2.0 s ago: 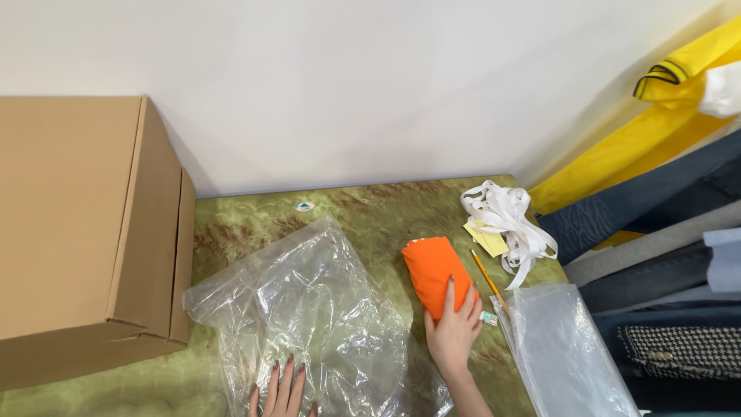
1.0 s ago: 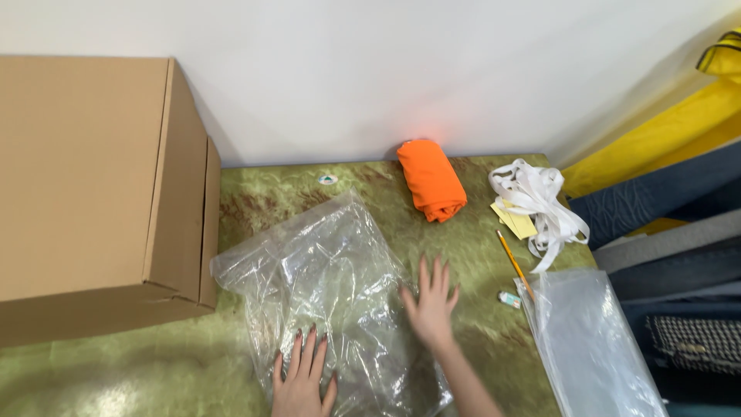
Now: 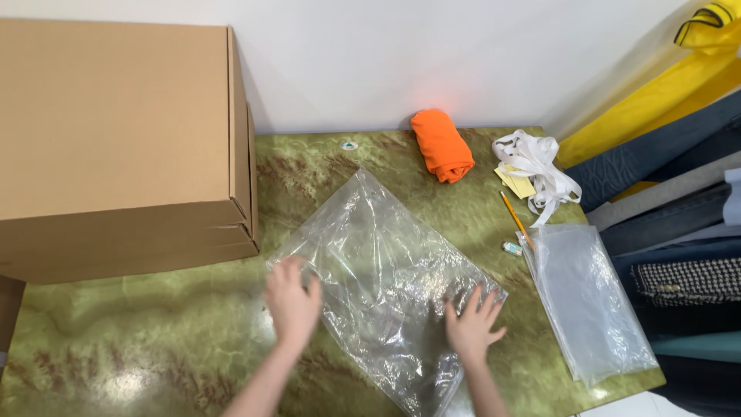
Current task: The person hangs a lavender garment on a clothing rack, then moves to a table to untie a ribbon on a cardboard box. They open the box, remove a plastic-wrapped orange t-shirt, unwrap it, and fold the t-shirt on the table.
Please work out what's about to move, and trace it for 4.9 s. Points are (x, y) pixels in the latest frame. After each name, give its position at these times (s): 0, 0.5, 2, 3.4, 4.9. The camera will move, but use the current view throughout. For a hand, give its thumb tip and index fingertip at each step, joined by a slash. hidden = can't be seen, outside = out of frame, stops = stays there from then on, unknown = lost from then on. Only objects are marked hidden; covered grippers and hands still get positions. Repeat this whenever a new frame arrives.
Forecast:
clear plastic bag: (388, 290) (392, 287) (398, 286) (390, 301) (374, 295)
left hand: (310, 278)/(306, 261) (271, 271)/(276, 278) (364, 226)/(354, 199) (311, 310)/(301, 276) (321, 337)/(316, 307)
right hand: (447, 301)/(482, 285) (433, 318)/(463, 301) (447, 313)/(465, 290) (468, 361)/(499, 348) (350, 312)/(353, 321)

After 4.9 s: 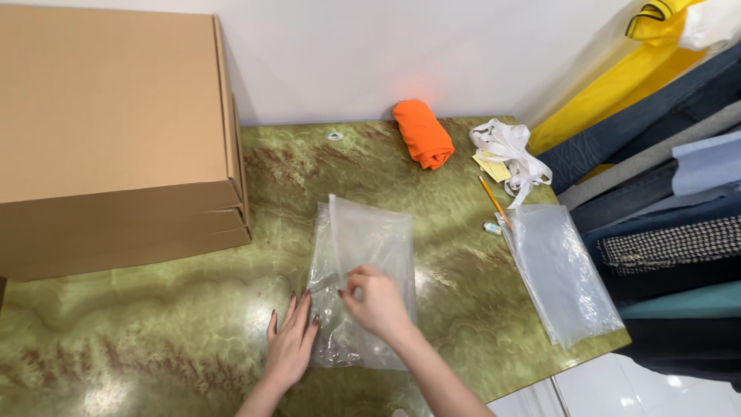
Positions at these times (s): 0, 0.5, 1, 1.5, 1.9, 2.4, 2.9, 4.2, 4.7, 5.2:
orange t-shirt with white collar: (423, 133) (423, 133) (423, 133) (423, 133) (423, 133) (423, 133) (423, 133) (422, 133) (422, 179) (418, 231)
clear plastic bag: (365, 278) (350, 281) (348, 268) (354, 277) (390, 286) (604, 268) (616, 260) (561, 254) stops
left hand: (315, 322)/(309, 295) (305, 314)/(295, 289) (324, 316)/(315, 287) (324, 306)/(310, 284) (338, 292)/(331, 305) (536, 277)/(532, 292) (537, 272)/(526, 277) (378, 259)/(360, 236) (379, 259)/(359, 238) (362, 262)/(347, 247)
right hand: (344, 293)/(347, 302) (312, 308)/(312, 307) (348, 294)/(364, 264) (394, 285)/(416, 267) (418, 293)/(420, 296) (613, 265)/(610, 260) (577, 262)/(591, 243) (432, 133)/(451, 131) (428, 197)/(450, 178) (412, 288)/(421, 265)

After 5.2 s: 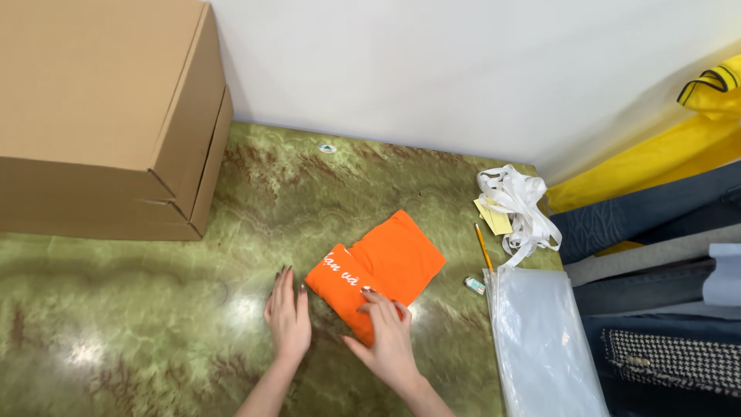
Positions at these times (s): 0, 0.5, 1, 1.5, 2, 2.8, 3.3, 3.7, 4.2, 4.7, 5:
orange t-shirt with white collar: (377, 271) (370, 280) (324, 305) (304, 326) (313, 320) (299, 320) (296, 304) (313, 296) (279, 324) (291, 312) (292, 309)
left hand: (301, 291)/(292, 271) (296, 310)/(285, 292) (312, 337)/(289, 304) (175, 376)/(159, 357) (237, 385)/(220, 351) (214, 377)/(184, 348) (196, 343)/(170, 312) (160, 409)/(129, 386) outside/(90, 408) (188, 409)/outside (195, 412)/outside
right hand: (343, 337)/(359, 314) (348, 326)/(370, 296) (331, 316)/(335, 292) (332, 317)/(342, 282) (343, 315)/(356, 282) (352, 311)/(368, 279) (332, 284)/(343, 257) (265, 304)/(271, 279) outside (270, 304)/(296, 276) (267, 322)/(277, 318)

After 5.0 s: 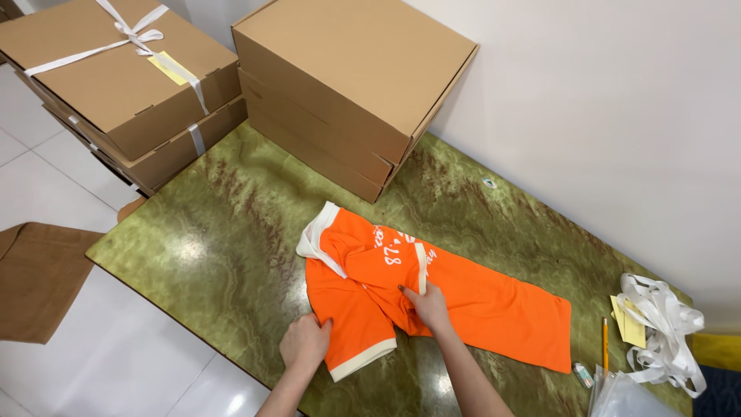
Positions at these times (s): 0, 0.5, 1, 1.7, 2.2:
orange t-shirt with white collar: (423, 290) (384, 304) (376, 288) (375, 290) (381, 295)
left hand: (330, 320)/(320, 335) (255, 335)/(245, 348) (240, 299)/(235, 297) (321, 282)/(303, 255) (319, 284)/(306, 254)
right hand: (403, 287)/(407, 289) (431, 243)/(440, 250) (456, 224)/(466, 215) (439, 338)/(455, 347) (524, 256)/(524, 260)

